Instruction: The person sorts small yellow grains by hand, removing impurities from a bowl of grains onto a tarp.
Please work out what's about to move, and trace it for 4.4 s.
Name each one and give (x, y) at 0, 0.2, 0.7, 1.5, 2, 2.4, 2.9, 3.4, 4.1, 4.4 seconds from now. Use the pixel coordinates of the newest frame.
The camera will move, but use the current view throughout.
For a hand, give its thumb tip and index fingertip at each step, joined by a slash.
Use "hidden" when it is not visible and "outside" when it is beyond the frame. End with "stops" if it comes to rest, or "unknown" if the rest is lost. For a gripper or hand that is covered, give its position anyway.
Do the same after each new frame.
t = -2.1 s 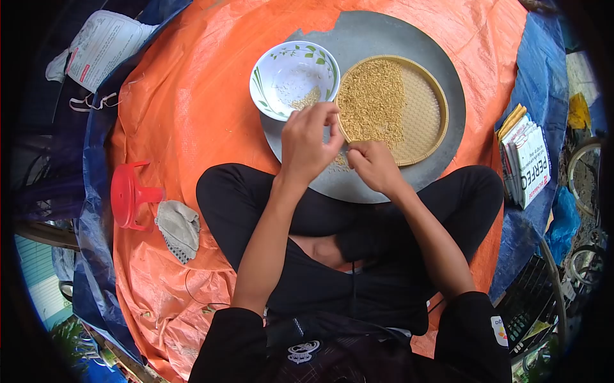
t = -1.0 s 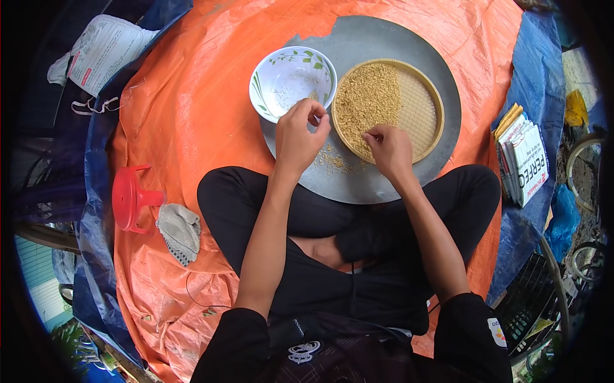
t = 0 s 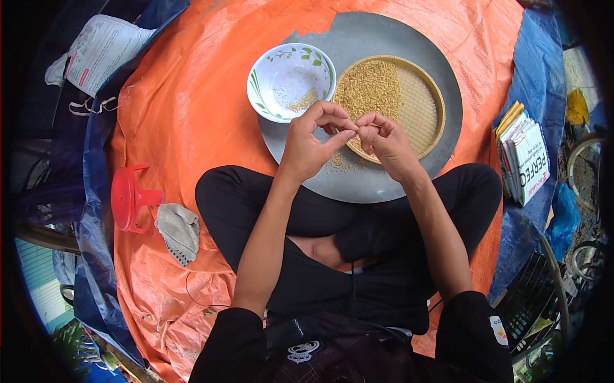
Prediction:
small yellow rice grain: (357, 130) (352, 130) (348, 135) (343, 144) (344, 145) (347, 141) (341, 141) (341, 141) (341, 138) (345, 141)
left hand: (353, 134)/(344, 116) (347, 130)/(337, 111) (344, 135)/(342, 116) (341, 145)/(340, 125) (342, 147)/(343, 126) (343, 145)/(346, 123) (340, 144)/(339, 122) (340, 143)/(341, 121) (338, 137)/(338, 119) (342, 141)/(344, 123)
right hand: (357, 131)/(355, 125) (357, 128)/(349, 133) (348, 139)/(344, 147) (348, 148)/(348, 150) (348, 148)/(349, 151) (351, 140)/(347, 146) (344, 146)/(345, 152) (345, 145)/(346, 152) (347, 141)/(340, 150) (352, 143)/(345, 153)

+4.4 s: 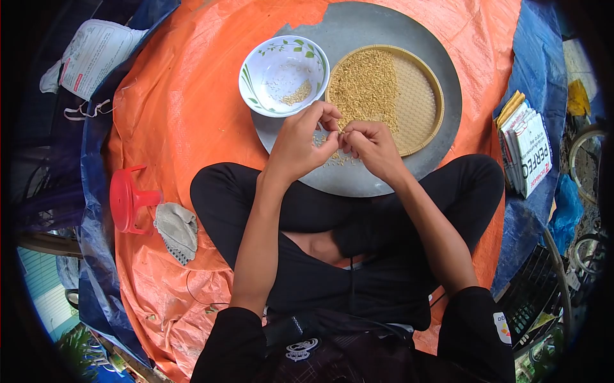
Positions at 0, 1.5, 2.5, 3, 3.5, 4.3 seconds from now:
right hand: (347, 136)/(340, 146) (340, 143)/(342, 149) (343, 141)/(348, 145) (349, 138)/(355, 146) (344, 137)/(348, 142) (351, 137)/(349, 146)

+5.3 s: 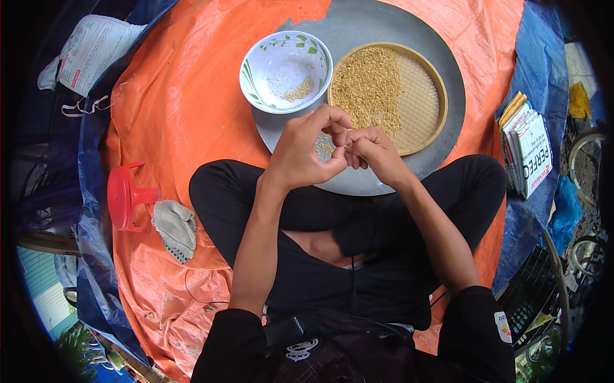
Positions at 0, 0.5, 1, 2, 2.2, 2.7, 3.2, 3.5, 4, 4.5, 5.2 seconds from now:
small yellow rice grain: hidden hidden hidden (371, 113) (370, 109) (348, 116) (347, 118) (346, 122) (344, 125) (345, 127) (339, 136)
left hand: (340, 148)/(345, 124) (282, 95)/(273, 85) (303, 111)/(296, 100) (319, 120)/(316, 108) (326, 124)/(324, 112) (343, 123)/(343, 110) (341, 124)/(343, 111) (340, 123)/(339, 106) (339, 125)/(341, 109) (340, 129)/(343, 111) (336, 136)/(340, 125)
right hand: (352, 149)/(347, 161) (341, 156)/(344, 157) (368, 132)/(365, 128) (373, 115)/(378, 117) (371, 112)/(374, 113) (354, 115)/(347, 119) (350, 115)/(345, 124) (351, 123)/(350, 122) (347, 131)/(345, 126) (346, 136)/(352, 132) (344, 143)/(346, 140)

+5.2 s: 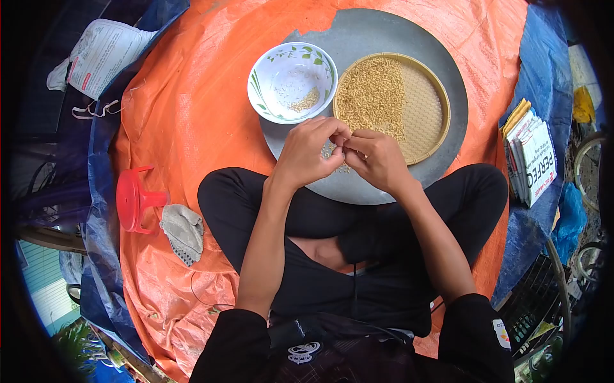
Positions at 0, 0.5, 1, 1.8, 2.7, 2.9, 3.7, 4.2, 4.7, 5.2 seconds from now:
small yellow rice grain: (342, 146) (344, 146) (344, 143) (345, 143) (355, 152) (354, 151) (345, 145) (348, 147) (353, 150) hidden
left hand: (339, 147)/(344, 136) (340, 150)/(348, 132) (341, 147)/(346, 129) (344, 148)/(344, 130) (348, 152)/(355, 141) (349, 153)/(353, 144) (342, 148)/(344, 132) (343, 149)/(346, 135) (345, 150)/(351, 139) (286, 105)/(281, 95)
right hand: (347, 154)/(349, 150) (349, 152)/(350, 152) (349, 147)/(349, 151) (352, 145)/(345, 156) (357, 147)/(351, 161) (356, 148)/(349, 160) (349, 151)/(347, 147) (351, 152)/(349, 150) (355, 148)/(353, 160) (346, 172)/(347, 172)

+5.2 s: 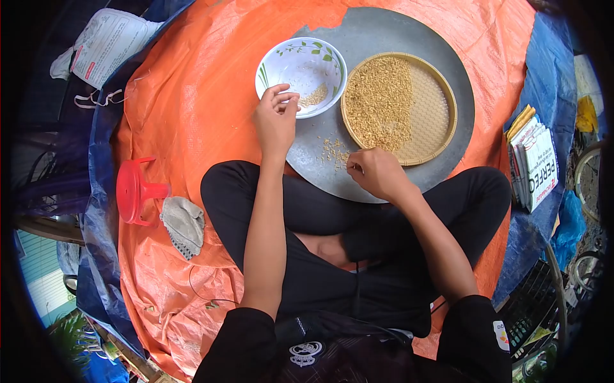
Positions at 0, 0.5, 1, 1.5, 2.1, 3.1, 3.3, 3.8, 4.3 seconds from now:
small yellow rice grain: hidden hidden hidden (367, 115) (371, 119) (364, 131) (363, 134) (366, 136) (366, 138)
left hand: (295, 99)/(290, 89) (365, 137)/(367, 121) (371, 137)/(373, 124) (368, 118)/(362, 110) (370, 118)/(363, 105) (362, 132)/(367, 115) (361, 134)/(366, 118) (364, 138)/(368, 123) (362, 138)/(371, 125)
right hand: (352, 169)/(353, 169) (354, 194)/(357, 189) (352, 192)/(359, 183) (363, 155)/(370, 153) (373, 125)/(371, 124) (369, 136)/(370, 137) (369, 138)/(369, 139) (371, 139)/(369, 140) (370, 135)/(362, 146)

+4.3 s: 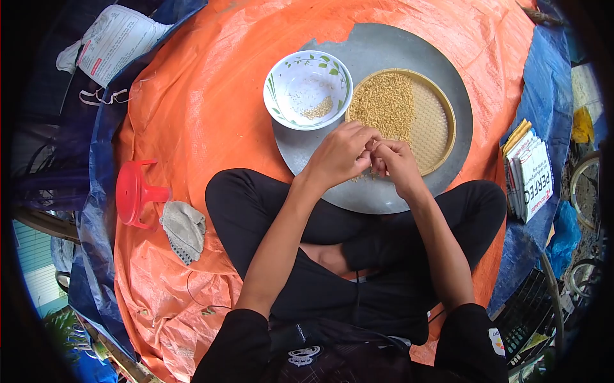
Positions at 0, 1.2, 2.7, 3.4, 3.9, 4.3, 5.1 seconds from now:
left hand: (366, 151)/(376, 139) (364, 155)/(369, 143) (372, 153)/(377, 144) (374, 142)/(378, 132) (377, 128)/(377, 105) (375, 128)/(376, 106) (374, 135)/(382, 117)
right hand: (374, 149)/(366, 158) (370, 153)/(364, 164) (341, 208)/(355, 205) (343, 203)/(355, 202) (381, 130)/(373, 132) (380, 131)/(375, 131) (380, 138)/(378, 135)

